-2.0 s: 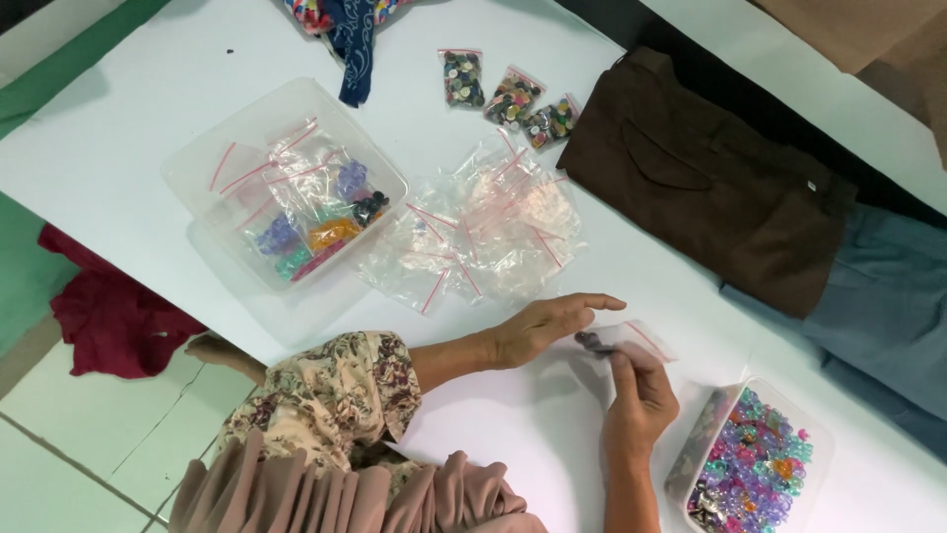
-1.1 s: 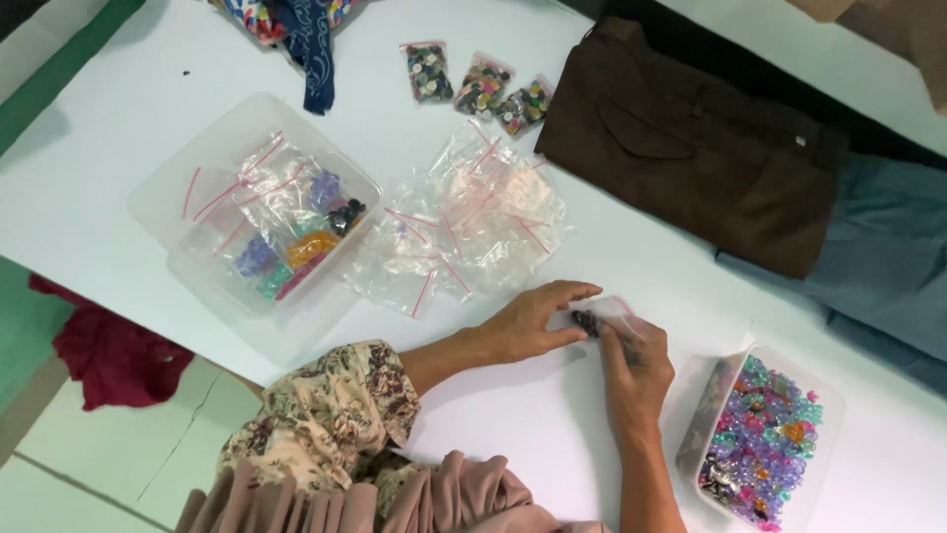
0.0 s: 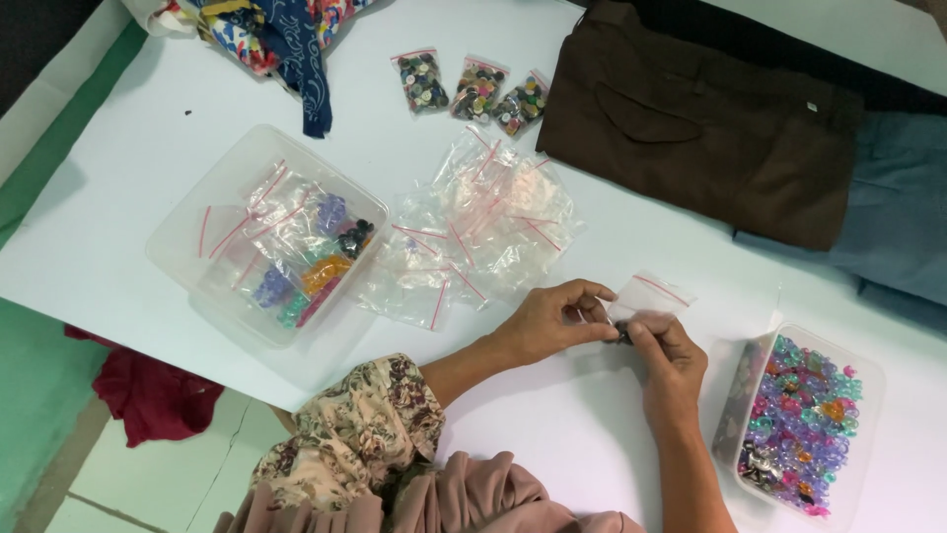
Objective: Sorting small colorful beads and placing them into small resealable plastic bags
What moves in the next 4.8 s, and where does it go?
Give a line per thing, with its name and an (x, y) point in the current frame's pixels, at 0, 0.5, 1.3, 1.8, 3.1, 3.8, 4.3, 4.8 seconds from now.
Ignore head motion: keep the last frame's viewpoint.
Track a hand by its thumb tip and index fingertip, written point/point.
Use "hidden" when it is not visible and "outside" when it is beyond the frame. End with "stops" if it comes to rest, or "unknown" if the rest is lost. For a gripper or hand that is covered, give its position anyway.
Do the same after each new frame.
small zip bag of black beads: (642, 308) (639, 308) (628, 322) (632, 303) (634, 314) (628, 314) (627, 307) (633, 319)
left hand: (613, 336)/(614, 302) (609, 341)/(616, 305) (598, 320)/(598, 312) (602, 315)/(603, 305) (609, 329)/(605, 330) (606, 324)/(600, 323) (607, 321)/(600, 320) (609, 335)/(599, 330)
right hand: (636, 321)/(631, 332) (632, 322)/(627, 332) (605, 329)/(610, 325) (617, 326)/(616, 324) (622, 322)/(620, 324) (613, 326)/(615, 326) (645, 317)/(642, 319) (605, 330)/(610, 329)

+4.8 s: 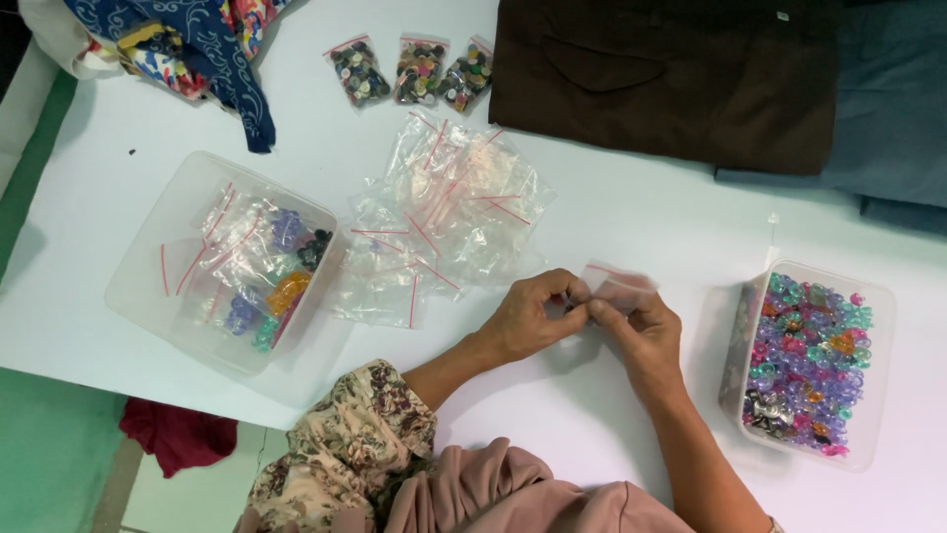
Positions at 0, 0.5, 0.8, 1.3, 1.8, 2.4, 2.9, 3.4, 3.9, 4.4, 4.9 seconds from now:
small zip bag of black beads: (616, 290) (618, 299) (593, 304) (594, 303) (589, 311) (591, 312) (587, 314) (571, 311) (561, 307) (325, 286) (269, 255)
left hand: (593, 310)/(582, 307) (597, 316)/(591, 310) (589, 299)/(586, 290) (591, 301)/(588, 291) (595, 312)/(591, 296) (588, 299)/(583, 298) (589, 300)/(584, 301) (567, 277)/(566, 279) (549, 284)/(541, 286) (261, 269)/(263, 275) (233, 239)/(228, 244)
right hand: (587, 306)/(593, 304) (633, 284)/(637, 286) (604, 301)/(607, 298) (600, 304)/(601, 298) (609, 301)/(609, 298) (615, 302)/(615, 298) (598, 306)/(596, 300) (560, 335)/(562, 328) (563, 325)/(558, 321) (361, 297)/(357, 287) (282, 252)/(257, 201)

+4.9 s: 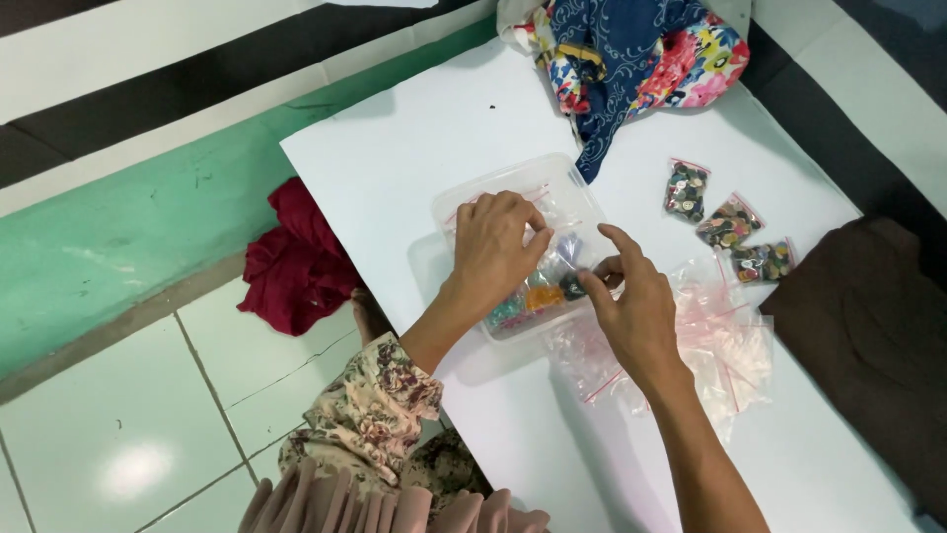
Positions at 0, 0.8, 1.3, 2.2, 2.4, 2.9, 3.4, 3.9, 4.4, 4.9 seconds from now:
left hand: (546, 234)/(537, 232) (548, 236)/(549, 226) outside outside outside (740, 524)/(746, 510) outside outside outside outside
right hand: (583, 276)/(603, 231) (617, 322)/(607, 303) outside outside outside outside outside outside outside outside

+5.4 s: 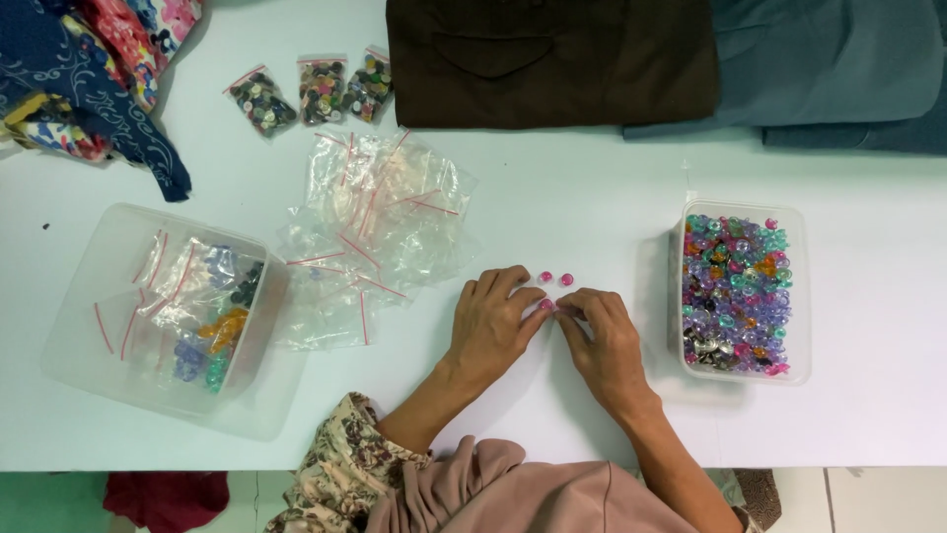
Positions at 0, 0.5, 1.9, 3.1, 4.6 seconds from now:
pink bead: hidden hidden (608, 325) (543, 330) (543, 330)
pink bead: hidden hidden (647, 340) (563, 342) (563, 342)
left hand: (546, 308)/(539, 296) (633, 310)/(634, 304) (608, 324)/(600, 315) (705, 354)/(724, 347) (656, 334)/(652, 325)
right hand: (563, 313)/(563, 303) (631, 366)/(631, 350) (652, 358)/(654, 339) (763, 396)/(770, 368) (738, 351)/(748, 337)

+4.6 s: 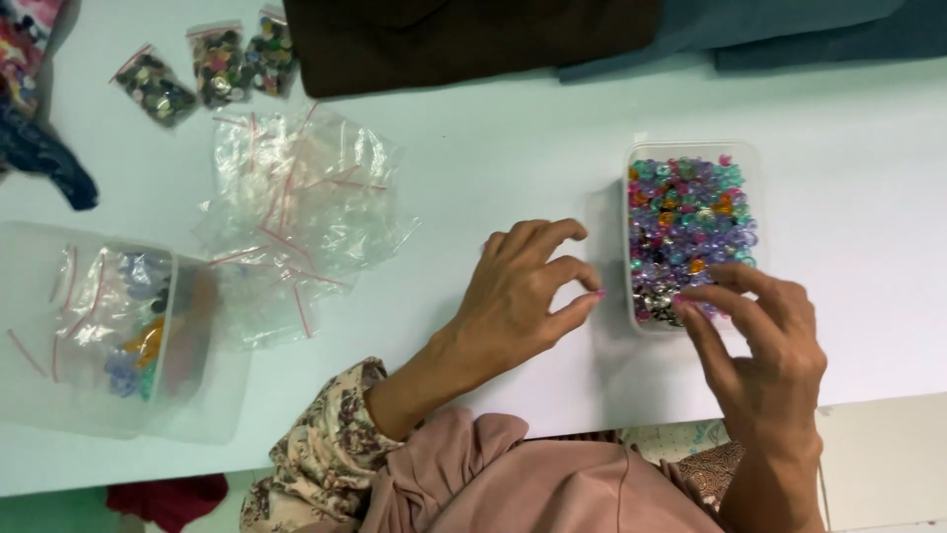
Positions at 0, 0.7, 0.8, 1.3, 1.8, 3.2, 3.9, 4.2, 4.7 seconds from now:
clear zip bag with red seal: (257, 314) (257, 314) (257, 314) (257, 314) (257, 314) (257, 314) (266, 321) (280, 333) (296, 343)
pink bead: (599, 293) (485, 345) (485, 348) (484, 365) stops
pink bead: (679, 301) (511, 342) (503, 342) stops
left hand: (593, 298)/(590, 289) (484, 349)/(478, 337) (486, 339)/(484, 327) (619, 319)/(625, 331) (634, 312)/(638, 315) (451, 369)/(447, 353) (290, 351)/(285, 349) (275, 348)/(265, 333) (258, 347)/(249, 323)
right hand: (680, 307)/(689, 290) (507, 345)/(507, 334) (515, 350)/(512, 334) (684, 313)/(689, 293) (683, 301)/(683, 283) (503, 367)/(493, 357) (362, 334)/(317, 322) (372, 341)/(330, 333) (371, 359)/(315, 365)

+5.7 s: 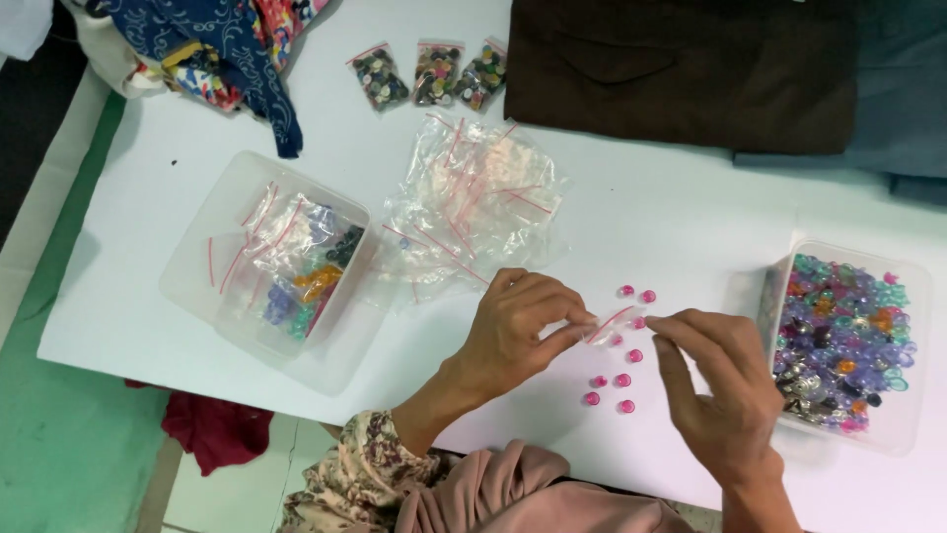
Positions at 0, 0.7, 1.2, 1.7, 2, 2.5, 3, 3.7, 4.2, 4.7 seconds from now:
clear zip bag with red seal: (607, 327) (631, 323) (620, 332) (616, 330) (597, 330) (599, 329) (603, 322) (593, 305) (592, 313) (595, 323)
pink bead: (626, 406) (626, 406) (626, 406) (626, 406) (626, 406) (626, 406) (626, 406) (605, 404) (600, 392) hidden
left hand: (592, 325)/(587, 328) (633, 335)/(619, 332) (626, 334)/(617, 334) (633, 327)/(610, 325) (612, 382)/(651, 305) (615, 369)/(648, 315) (623, 360)/(640, 305) (612, 346)/(633, 282) (605, 355)/(628, 290) (607, 362)/(629, 301)
right hand: (660, 335)/(657, 324) (644, 341)/(653, 314) (616, 351)/(624, 328) (616, 349)/(623, 332) (612, 363)/(619, 351) (630, 362)/(619, 350) (632, 353)/(633, 333) (599, 411)/(599, 387) (597, 400)/(595, 380) (628, 346)/(633, 322)

